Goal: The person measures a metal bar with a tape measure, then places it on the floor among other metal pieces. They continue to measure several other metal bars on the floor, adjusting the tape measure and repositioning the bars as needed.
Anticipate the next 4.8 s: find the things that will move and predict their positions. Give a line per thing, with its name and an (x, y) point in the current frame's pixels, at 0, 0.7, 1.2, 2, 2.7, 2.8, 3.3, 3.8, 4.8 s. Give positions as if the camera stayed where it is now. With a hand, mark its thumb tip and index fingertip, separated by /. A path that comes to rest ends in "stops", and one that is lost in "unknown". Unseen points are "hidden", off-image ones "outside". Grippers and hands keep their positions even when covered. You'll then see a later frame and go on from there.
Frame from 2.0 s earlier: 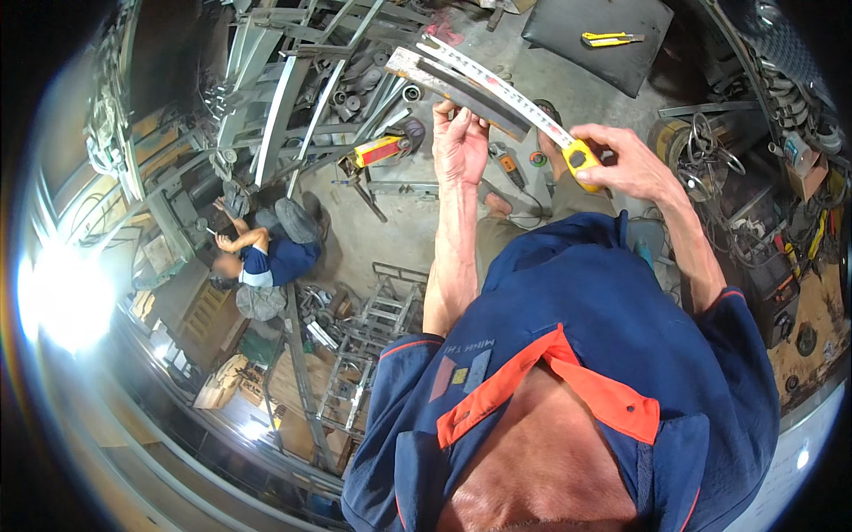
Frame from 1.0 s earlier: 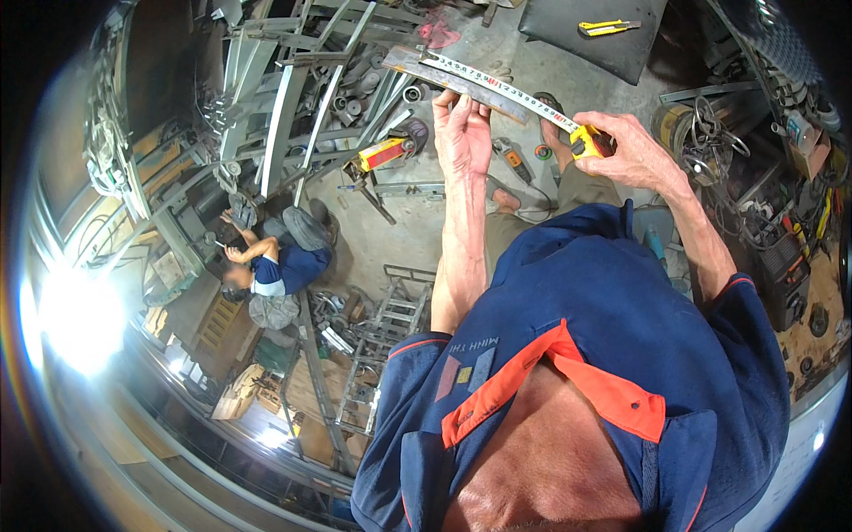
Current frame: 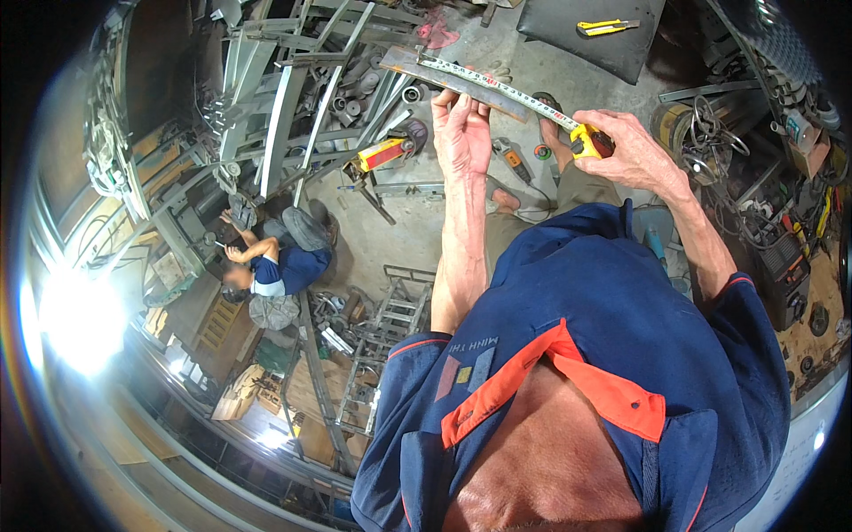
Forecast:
yellow tape measure: (586, 142) (585, 143) (585, 145) (584, 144) (583, 145) (583, 146) (583, 146) (582, 148) (563, 149)
right hand: (586, 159)/(578, 118) (584, 161)/(577, 119) (585, 160)/(576, 120) (586, 161)/(577, 120) (585, 163)/(576, 121) (585, 164)/(575, 121) (584, 164)/(575, 123) (582, 167)/(573, 121) (563, 166)/(551, 128)

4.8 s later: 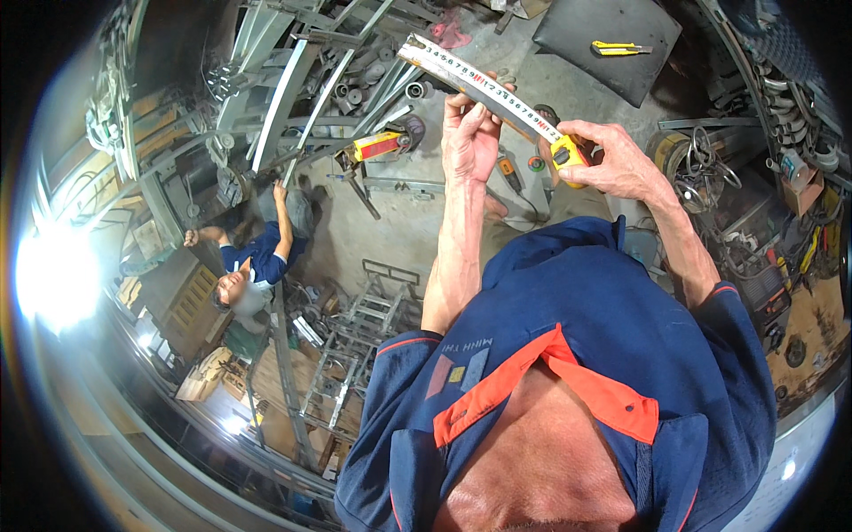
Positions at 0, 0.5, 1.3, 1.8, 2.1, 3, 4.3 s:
flat metal bar: (469, 90) (469, 93) (427, 164) (397, 250) (403, 284) (391, 283) (415, 225)
yellow tape measure: (570, 157) (572, 158) (527, 194) (469, 248) (448, 277) (431, 283) (495, 271)
left hand: (485, 109)/(464, 95) (486, 112)/(471, 102) (438, 179)/(428, 171) (408, 258)/(403, 255) (411, 288)/(402, 285) (402, 291)/(396, 289) (423, 237)/(412, 229)
right hand: (569, 173)/(561, 135) (574, 173)/(561, 132) (528, 211)/(515, 171) (471, 263)/(460, 232) (449, 289)/(442, 262) (427, 291)/(426, 268) (489, 286)/(487, 254)

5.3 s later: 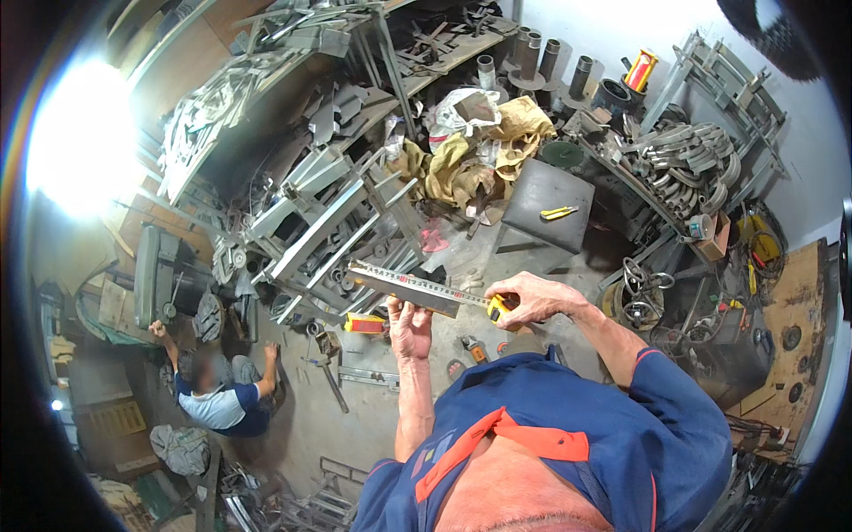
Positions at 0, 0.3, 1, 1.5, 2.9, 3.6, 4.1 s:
flat metal bar: (403, 293) (396, 283) (355, 236) (335, 220) (341, 231) (354, 238) (357, 240)
yellow tape measure: (501, 307) (495, 294) (486, 228) (475, 197) (477, 198) (482, 200) (484, 202)
left hand: (408, 306)/(395, 297) (398, 297)/(382, 285) (365, 251)/(347, 240) (346, 236)/(320, 217) (354, 239)/(325, 223) (353, 248)/(339, 228) (364, 252)/(342, 233)
right hand: (501, 326)/(489, 299) (498, 312)/(484, 284) (488, 243)/(463, 217) (480, 215)/(455, 190) (484, 212)/(465, 192) (488, 212)/(465, 189) (491, 216)/(467, 193)

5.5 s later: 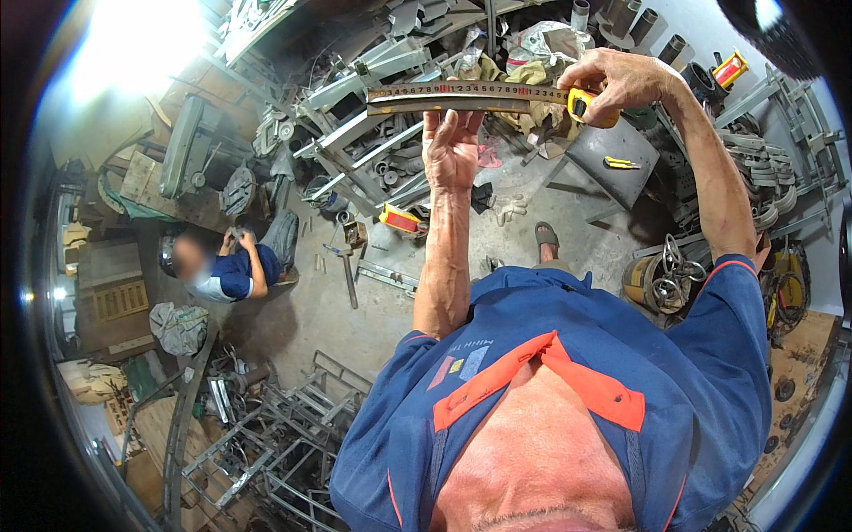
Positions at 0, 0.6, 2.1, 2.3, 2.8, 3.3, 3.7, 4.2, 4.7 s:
right hand: (589, 118)/(570, 97) (594, 121)/(568, 96) (589, 117)/(567, 96) (589, 119)/(568, 96) (594, 118)/(571, 92) (600, 117)/(576, 91) stops

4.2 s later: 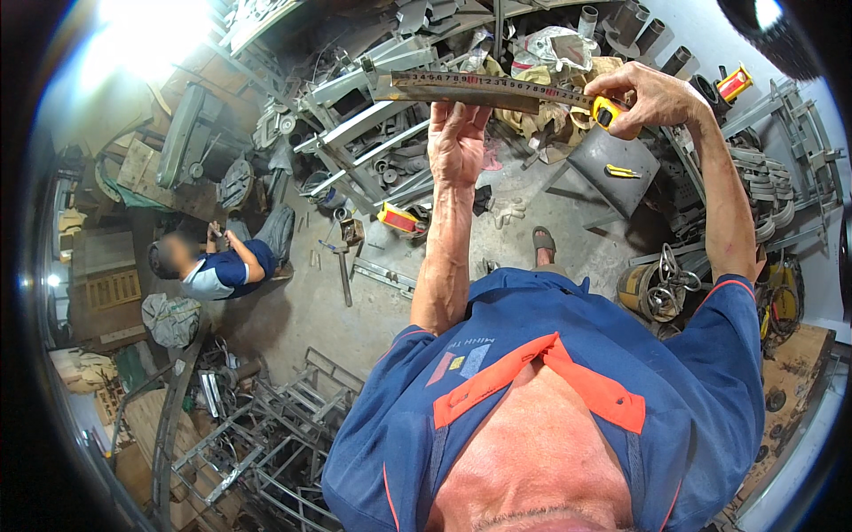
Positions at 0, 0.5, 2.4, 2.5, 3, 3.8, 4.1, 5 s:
flat metal bar: (457, 93) (459, 92) (456, 93) (463, 93) (469, 94) (471, 93) (470, 94) (447, 165)
yellow tape measure: (611, 114) (611, 113) (629, 131) (620, 126) (606, 119) (607, 119) (606, 119) (553, 222)
left hand: (461, 107)/(445, 89) (461, 109)/(446, 91) (457, 109)/(443, 88) (465, 110)/(453, 91) (471, 113)/(458, 89) (474, 112)/(459, 90) (473, 111)/(458, 90) (433, 175)/(446, 151)
right hand: (615, 131)/(592, 98) (617, 127)/(594, 98) (639, 149)/(612, 111) (627, 142)/(601, 103) (610, 134)/(590, 101) (613, 135)/(591, 102) (609, 135)/(590, 102) (565, 208)/(549, 204)

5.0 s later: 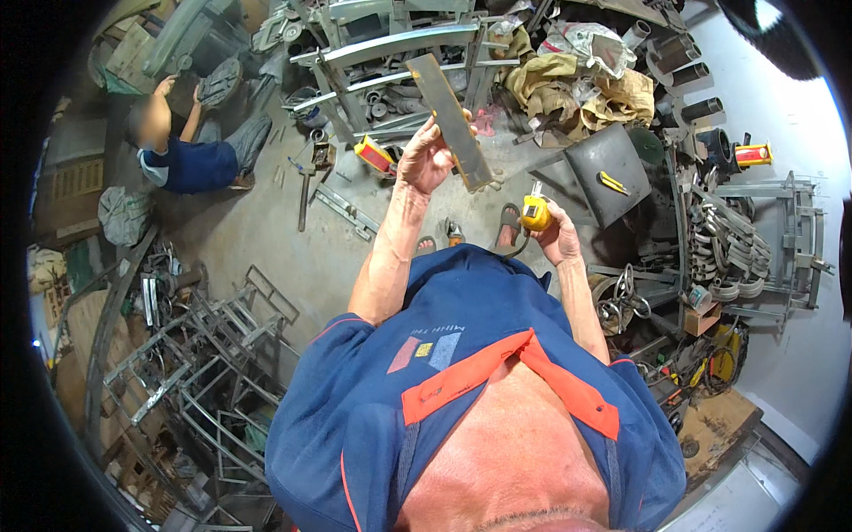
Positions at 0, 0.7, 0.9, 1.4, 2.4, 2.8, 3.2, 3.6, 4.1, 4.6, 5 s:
flat metal bar: (449, 122) (481, 151) (509, 158) (555, 181) (502, 231) (503, 213) (490, 203) (461, 220) (325, 308) (257, 321) (265, 300)
yellow tape measure: (535, 213) (547, 213) (567, 212) (596, 200) (611, 158) (615, 156) hidden hidden hidden (561, 183) (561, 183)
left hand: (431, 128)/(452, 107) (463, 152)/(487, 143) (497, 156)/(513, 156) (550, 177)/(552, 179) (500, 232)/(500, 233) (502, 215)/(502, 214) (484, 211)/(490, 198) (459, 241)/(467, 212) (324, 325)/(326, 293) (266, 331)/(263, 319) (271, 317)/(268, 299)
right hand: (552, 204)/(536, 193) (560, 212)/(544, 193) (577, 206)/(566, 188) (597, 190)/(602, 193) (605, 158)/(623, 162) (608, 157)/(628, 156) (585, 91)/(577, 65) (656, 6)/outside (331, 164)/(322, 147) (284, 335)/(285, 314) (287, 316)/(293, 310)

